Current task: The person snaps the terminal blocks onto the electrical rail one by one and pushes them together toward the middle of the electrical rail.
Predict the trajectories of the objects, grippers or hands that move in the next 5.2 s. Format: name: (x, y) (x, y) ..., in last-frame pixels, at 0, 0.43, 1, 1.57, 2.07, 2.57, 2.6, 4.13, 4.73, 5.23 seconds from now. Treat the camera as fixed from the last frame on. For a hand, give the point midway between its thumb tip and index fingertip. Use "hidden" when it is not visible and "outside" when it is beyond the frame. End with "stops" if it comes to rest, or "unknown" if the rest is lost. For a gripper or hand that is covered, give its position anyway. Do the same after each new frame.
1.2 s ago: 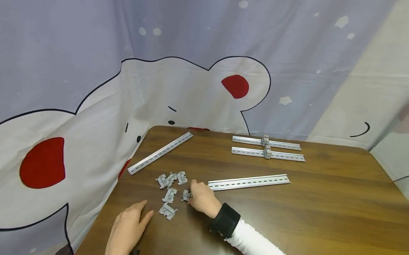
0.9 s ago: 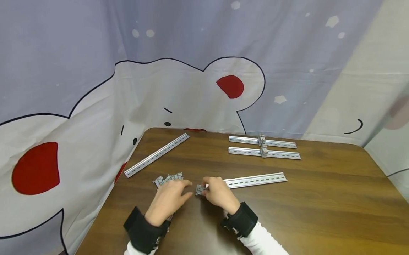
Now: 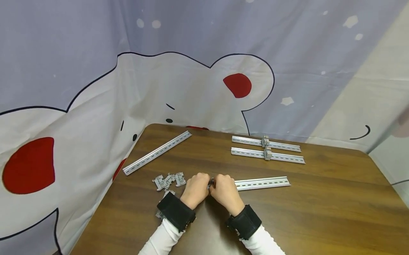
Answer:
grey plastic terminal block: (180, 179) (180, 179) (180, 179) (180, 179) (180, 179) (180, 179) (180, 179) (204, 225) (230, 189) (228, 185)
left hand: (205, 185) (206, 187) (206, 187) (207, 188) (197, 179) (173, 169) (172, 170) (207, 189) stops
right hand: (214, 186) (214, 187) (213, 188) (211, 188) (211, 185) (184, 183) (183, 182) (207, 225) (231, 187) (229, 182)

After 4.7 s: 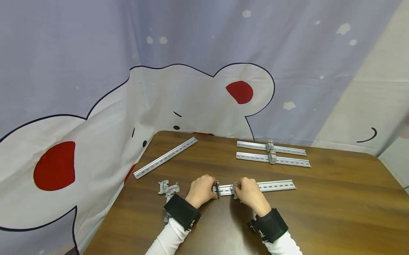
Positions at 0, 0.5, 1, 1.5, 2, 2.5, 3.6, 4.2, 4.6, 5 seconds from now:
grey plastic terminal block: (167, 218) (167, 218) (167, 218) (167, 218) (167, 218) (167, 218) (169, 215) (183, 206) (216, 190) (230, 179)
left hand: (214, 192) (213, 192) (214, 192) (214, 192) (203, 185) (185, 174) (171, 173) (187, 176) (209, 186) (223, 179)
right hand: (235, 189) (233, 185) (231, 184) (231, 184) (231, 184) (227, 185) (174, 217) (187, 205) (215, 188) (224, 169)

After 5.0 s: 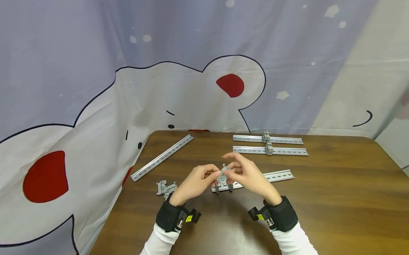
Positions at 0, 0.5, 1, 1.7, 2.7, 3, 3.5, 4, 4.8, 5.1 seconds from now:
grey plastic terminal block: (223, 176) (235, 170) (273, 165) (270, 173) (264, 173) (264, 172) (264, 172) (265, 174) (257, 176) (255, 176)
left hand: (219, 176) (230, 171) (206, 170) (214, 184) stops
right hand: (220, 166) (229, 166) (268, 164) (264, 169) (266, 174) (266, 174) (266, 174) (266, 176) (257, 176) (255, 177)

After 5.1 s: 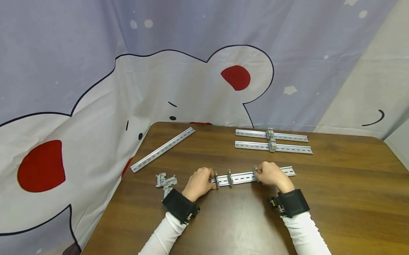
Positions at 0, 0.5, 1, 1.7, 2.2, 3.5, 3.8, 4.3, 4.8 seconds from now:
grey plastic terminal block: (217, 180) (217, 180) (217, 180) (217, 180) (217, 180) (233, 175) (240, 173) (247, 172) (251, 171)
grey plastic terminal block: (230, 178) (230, 178) (234, 175) (250, 172) (254, 171) stops
right hand: (256, 175) (236, 175) (234, 180) (251, 177) (254, 176) (231, 179) (239, 178) (247, 176) (251, 175)

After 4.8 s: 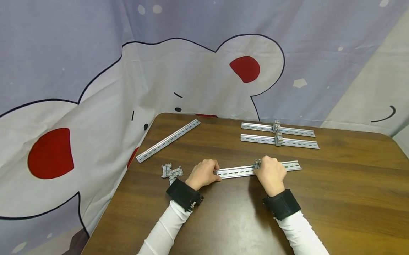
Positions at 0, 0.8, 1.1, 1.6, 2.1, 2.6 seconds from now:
slotted silver metal rail: (259, 170) (261, 170) (270, 168) (280, 161) (282, 157) (282, 156)
grey plastic terminal block: (256, 165) (259, 165) (268, 162) (278, 155) (281, 151) (280, 149)
grey plastic terminal block: (258, 164) (262, 164) (270, 161) (280, 154) (283, 149) (283, 148)
grey plastic terminal block: (260, 162) (264, 162) (272, 161) (282, 153) (285, 149) (285, 147)
left hand: (218, 174) (200, 163) (188, 160) (187, 160) (186, 163) (182, 163)
right hand: (257, 169) (259, 169) (267, 167) (275, 160) (277, 156) (278, 154)

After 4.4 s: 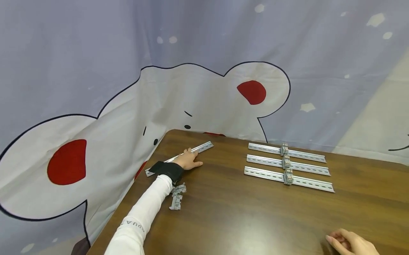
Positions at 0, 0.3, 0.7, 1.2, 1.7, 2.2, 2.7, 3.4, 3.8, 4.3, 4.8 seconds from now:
slotted silver metal rail: (180, 158) (186, 163) (192, 169) (202, 180) (207, 185) (209, 188) (219, 194) (242, 204) (241, 202) (248, 203) (255, 213)
left hand: (199, 156) (205, 164) (211, 174) (219, 189) (222, 199) (220, 205) (232, 223) (247, 229) (224, 229) (222, 223) (235, 223)

